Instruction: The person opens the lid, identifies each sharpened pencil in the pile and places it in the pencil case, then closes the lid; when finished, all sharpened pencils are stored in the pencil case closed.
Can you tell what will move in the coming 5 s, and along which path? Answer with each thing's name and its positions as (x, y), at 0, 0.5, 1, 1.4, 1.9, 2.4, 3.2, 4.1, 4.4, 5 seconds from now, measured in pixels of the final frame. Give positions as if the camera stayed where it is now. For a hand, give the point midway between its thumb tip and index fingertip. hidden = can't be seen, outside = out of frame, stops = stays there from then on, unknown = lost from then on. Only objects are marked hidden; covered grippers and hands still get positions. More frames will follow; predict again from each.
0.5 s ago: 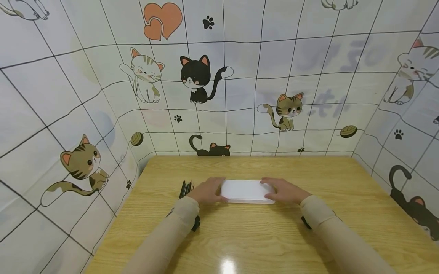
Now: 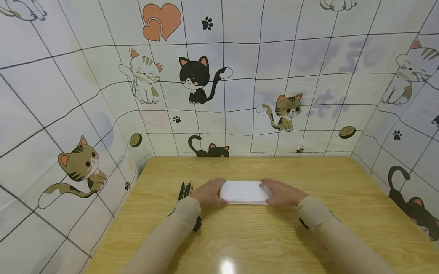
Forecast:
right hand: (266, 193) (265, 193) (262, 193) (259, 192) (257, 188) (257, 187) (258, 190) (265, 188) (265, 183) (266, 170)

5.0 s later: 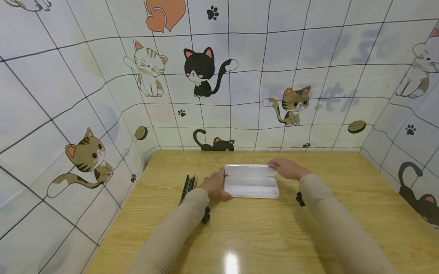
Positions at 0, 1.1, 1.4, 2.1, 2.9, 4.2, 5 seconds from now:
left hand: (232, 182) (231, 181) (231, 180) (231, 180) (231, 181) (233, 181) (208, 185)
right hand: (271, 165) (269, 156) (268, 154) (268, 153) (277, 161) (274, 189) unknown

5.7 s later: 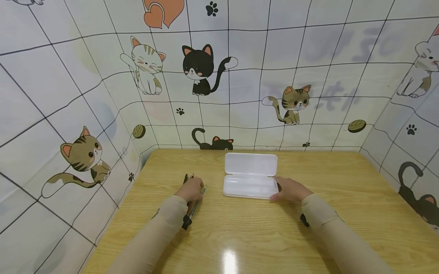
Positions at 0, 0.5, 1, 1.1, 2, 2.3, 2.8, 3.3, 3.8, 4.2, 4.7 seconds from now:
green pencil: (195, 205) (197, 203) (199, 200) (199, 198) (210, 182) (215, 176) (224, 170) (230, 167) (234, 169) (240, 171) (246, 180)
left hand: (206, 193) (207, 193) (207, 189) (208, 188) (217, 173) (222, 167) (230, 161) (236, 159) (241, 166) (246, 171) (252, 180)

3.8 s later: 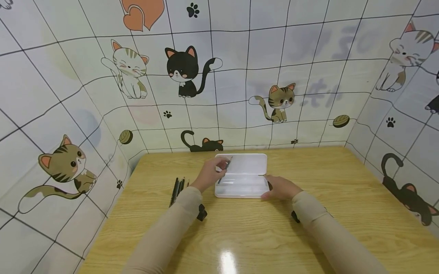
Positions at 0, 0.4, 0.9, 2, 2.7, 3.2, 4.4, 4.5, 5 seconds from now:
green pencil: (224, 170) (230, 171) (236, 180) (240, 186) stops
red pencil: (187, 186) (187, 186) (187, 186) (187, 186) (187, 186) (187, 186) (186, 207) (186, 206) (189, 202)
left hand: (231, 166) (236, 171) (243, 180) (239, 180) (203, 173) (191, 183) (196, 191) stops

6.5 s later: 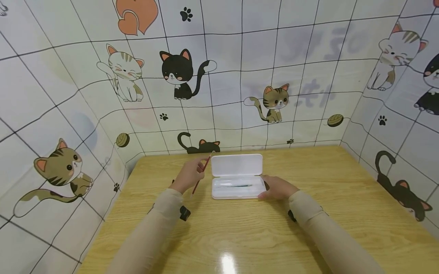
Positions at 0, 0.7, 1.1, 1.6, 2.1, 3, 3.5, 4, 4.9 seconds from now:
red pencil: (201, 175) (207, 166) (211, 164) (217, 163) (220, 164) (231, 169) (238, 176) (241, 182) (238, 185)
left hand: (209, 166) (213, 159) (217, 157) (222, 157) (226, 159) (236, 170) (242, 177) (243, 183) (233, 180)

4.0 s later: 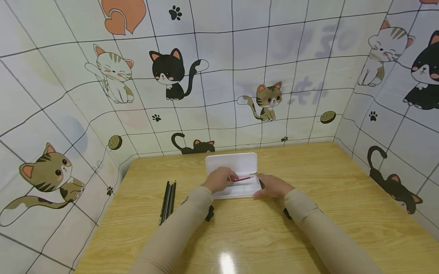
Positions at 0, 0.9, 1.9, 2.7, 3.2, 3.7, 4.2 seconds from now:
black pencil: (172, 200) (172, 200) (172, 200) (172, 200) (173, 203) (181, 202) (190, 202)
left hand: (238, 182) (228, 179) (193, 178) (183, 175) (187, 176) (197, 179) (191, 179)

